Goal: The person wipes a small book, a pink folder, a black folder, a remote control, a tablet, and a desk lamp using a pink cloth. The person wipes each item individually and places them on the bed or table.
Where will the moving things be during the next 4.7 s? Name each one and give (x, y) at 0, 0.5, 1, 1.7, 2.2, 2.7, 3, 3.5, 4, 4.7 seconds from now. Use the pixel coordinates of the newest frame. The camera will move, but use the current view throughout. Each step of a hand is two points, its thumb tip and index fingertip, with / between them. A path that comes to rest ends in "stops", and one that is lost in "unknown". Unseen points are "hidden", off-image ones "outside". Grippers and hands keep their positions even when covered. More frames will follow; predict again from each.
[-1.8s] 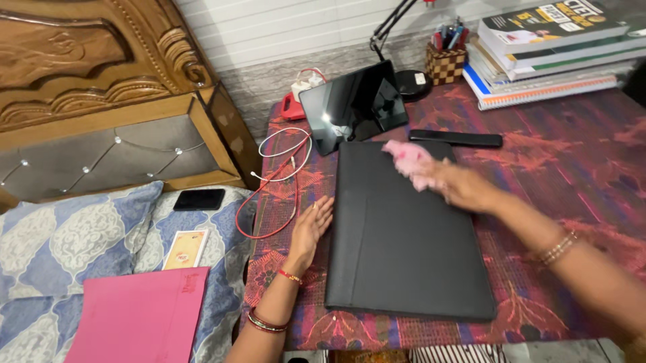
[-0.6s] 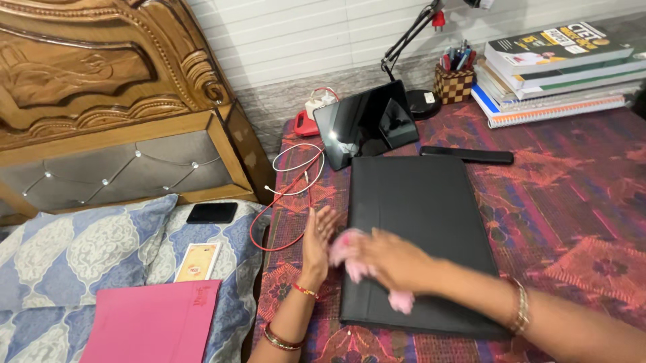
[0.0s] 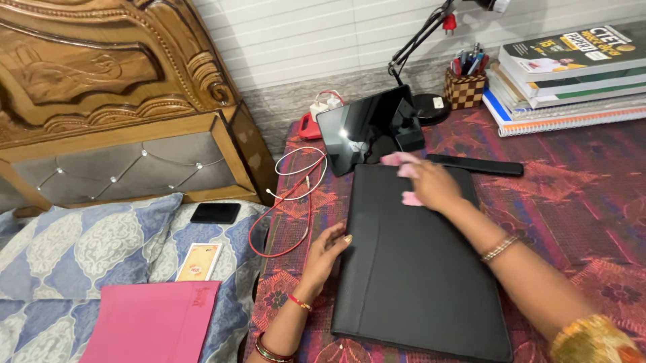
pink cloth: (406, 173) (473, 239) (500, 286) (496, 185) (209, 243) (324, 210) (222, 256) (331, 152) (220, 284) (322, 110)
black folder: (419, 262) (422, 265) (421, 262) (387, 165) (291, 220) (284, 231) (291, 223) (284, 235) (317, 207) (306, 230)
left hand: (346, 239)/(344, 224) (393, 324)/(368, 246) outside/(473, 329) (377, 221)/(369, 190) (194, 265)/(213, 267) (188, 266)/(212, 261) (189, 265)/(206, 259) (214, 260)/(213, 257) (264, 275)/(246, 265) (262, 269)/(245, 260)
right hand: (411, 179)/(405, 177) (479, 254)/(477, 227) (503, 292)/(498, 270) (508, 190)/(489, 169) (237, 280)/(214, 264) (326, 234)/(319, 211) (248, 293)/(226, 269) (328, 168)/(327, 150) (227, 292)/(210, 276) (326, 100)/(325, 102)

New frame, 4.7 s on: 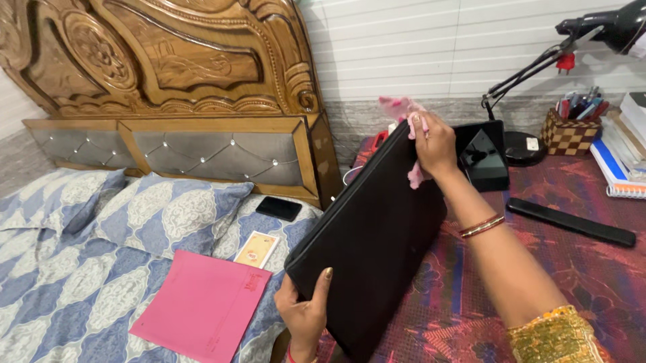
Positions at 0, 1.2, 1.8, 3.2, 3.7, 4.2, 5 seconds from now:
pink cloth: (411, 126) (370, 191) (346, 357) outside outside (280, 329) (290, 298)
black folder: (371, 242) (380, 256) (393, 239) (488, 307) (389, 294) (157, 311) (176, 317)
left hand: (327, 270)/(313, 257) (356, 284)/(340, 271) (334, 315)/(331, 255) outside (314, 345)/(325, 315) outside (216, 335)/(179, 332)
right hand: (418, 118)/(415, 119) (369, 208)/(364, 200) outside (550, 294)/(531, 291) (447, 287)/(428, 275) (242, 294)/(258, 288) (262, 270)/(265, 256)

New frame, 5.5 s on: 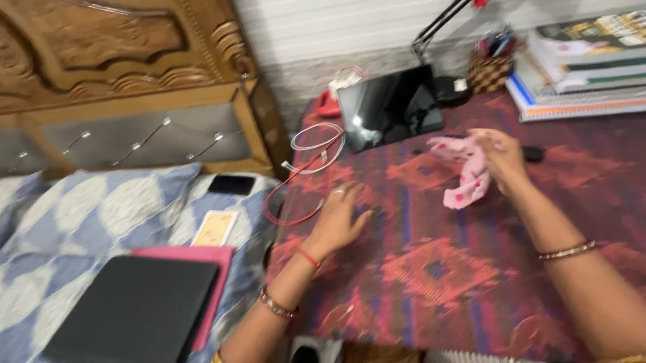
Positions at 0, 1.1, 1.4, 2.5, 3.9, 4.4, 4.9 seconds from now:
pink cloth: (465, 168) (524, 154) (468, 151) (526, 156) (434, 167) (436, 174) (457, 181)
black remote control: (527, 153) (496, 150) (512, 142) (562, 151) (262, 174) (194, 242) (206, 236)
red cable: (296, 197) (296, 197) (296, 197) (296, 197) (299, 177) (272, 222) hidden
left hand: (369, 213)/(359, 183) (463, 185)/(459, 164) (462, 183)/(465, 168) (470, 176)/(473, 145) (273, 207)/(258, 195) (220, 237)/(213, 234) (316, 140)/(306, 136)
right hand: (477, 139)/(471, 137) (519, 142)/(508, 131) (474, 167)/(466, 148) (529, 162)/(521, 151) (448, 189)/(432, 183) (451, 192)/(434, 186) (458, 195)/(442, 178)

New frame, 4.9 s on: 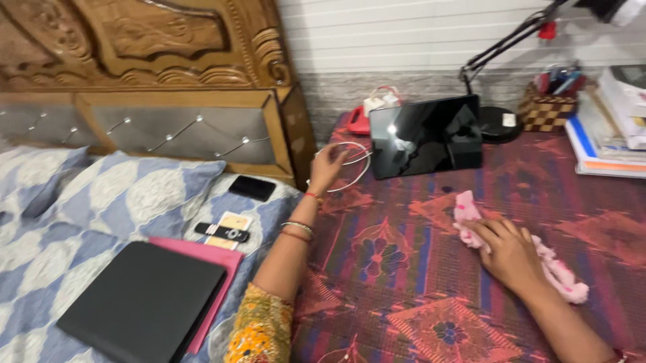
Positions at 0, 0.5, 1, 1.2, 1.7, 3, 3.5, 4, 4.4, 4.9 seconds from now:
pink cloth: (485, 230) (509, 205) (517, 213) (481, 218) (509, 171) (427, 197) (513, 149) (548, 207) (583, 197) (575, 200)
tablet with dark blue cover: (425, 136) (428, 140) (456, 197) (449, 194) (449, 198) (451, 195) (443, 196) (456, 195) (494, 167) (497, 167)
left hand: (343, 156)/(333, 149) (378, 132)/(379, 144) (389, 188)/(393, 184) (382, 192)/(391, 187) (387, 191)/(391, 211) (381, 196)/(393, 189) (391, 194)/(389, 212) (379, 174)/(398, 182) (393, 202)/(419, 197) (399, 199)/(423, 202)
right hand: (483, 246)/(469, 223) (520, 223)/(534, 210) (519, 217)/(538, 204) (453, 228)/(460, 214) (482, 187)/(493, 167) (405, 232)/(415, 202) (504, 161)/(516, 143) (535, 174)/(537, 190) (596, 154)/(590, 166) (593, 163)/(590, 172)

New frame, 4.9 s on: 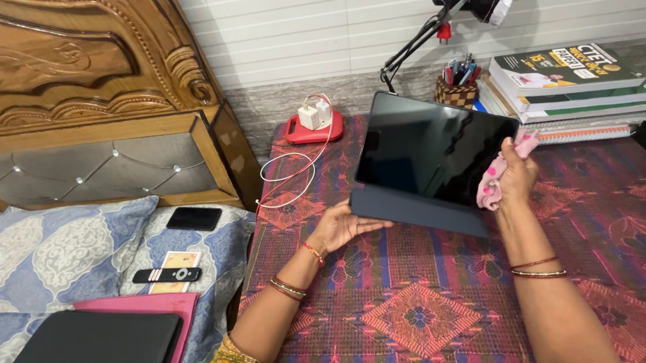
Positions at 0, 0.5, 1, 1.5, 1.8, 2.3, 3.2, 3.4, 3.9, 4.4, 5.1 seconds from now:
pink cloth: (500, 173) (510, 175) (484, 160) (455, 161) (443, 141) (394, 133) (439, 222) (442, 211) (483, 224) (571, 216) (397, 255)
tablet with dark blue cover: (434, 156) (445, 157) (420, 166) (400, 179) (394, 179) (397, 180) (400, 180) (400, 182) (417, 195) (444, 252) (454, 250)
left hand: (355, 201)/(377, 200) (358, 215)/(372, 226) (382, 248)/(375, 284) (329, 165)/(339, 170) (330, 159)/(358, 164) (338, 165)/(352, 167) (341, 165)/(356, 167) (341, 165)/(357, 167) (374, 183)/(376, 185) (397, 308)/(423, 278) (375, 240)/(358, 221)
right hand: (507, 140)/(506, 147) (520, 139)/(518, 142) (483, 127)/(482, 131) (451, 136)/(451, 143) (409, 160)/(430, 139) (385, 158)/(384, 138) (430, 243)/(425, 217) (429, 238)/(424, 221) (495, 233)/(490, 217) (573, 204)/(561, 193) (412, 271)/(406, 255)

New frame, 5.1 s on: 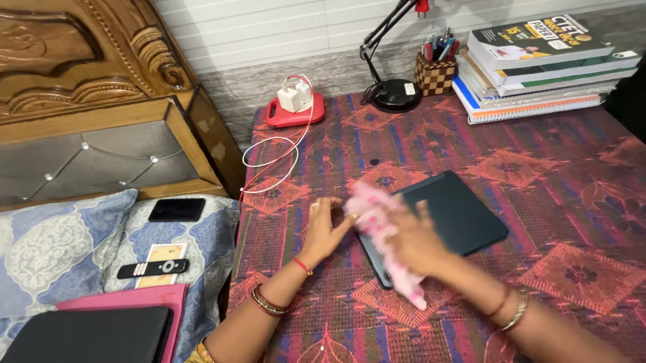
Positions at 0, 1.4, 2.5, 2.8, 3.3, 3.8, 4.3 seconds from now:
pink cloth: (382, 232) (465, 206) (474, 196) (511, 182) (471, 202) (377, 213) (344, 244)
tablet with dark blue cover: (436, 224) (426, 248) (443, 256) (451, 224) (400, 231) (402, 217) (404, 208)
left hand: (358, 219)/(341, 201) (384, 268)/(350, 227) (402, 279)/(401, 265) (429, 245)/(424, 222) (388, 288)/(414, 273) (382, 281)/(406, 267) (387, 273)/(409, 251)
right hand: (396, 246)/(390, 232) (467, 193)/(483, 188) (483, 178)/(488, 187) (521, 165)/(502, 169) (454, 201)/(451, 202) (389, 221)/(369, 216) (380, 261)/(359, 244)

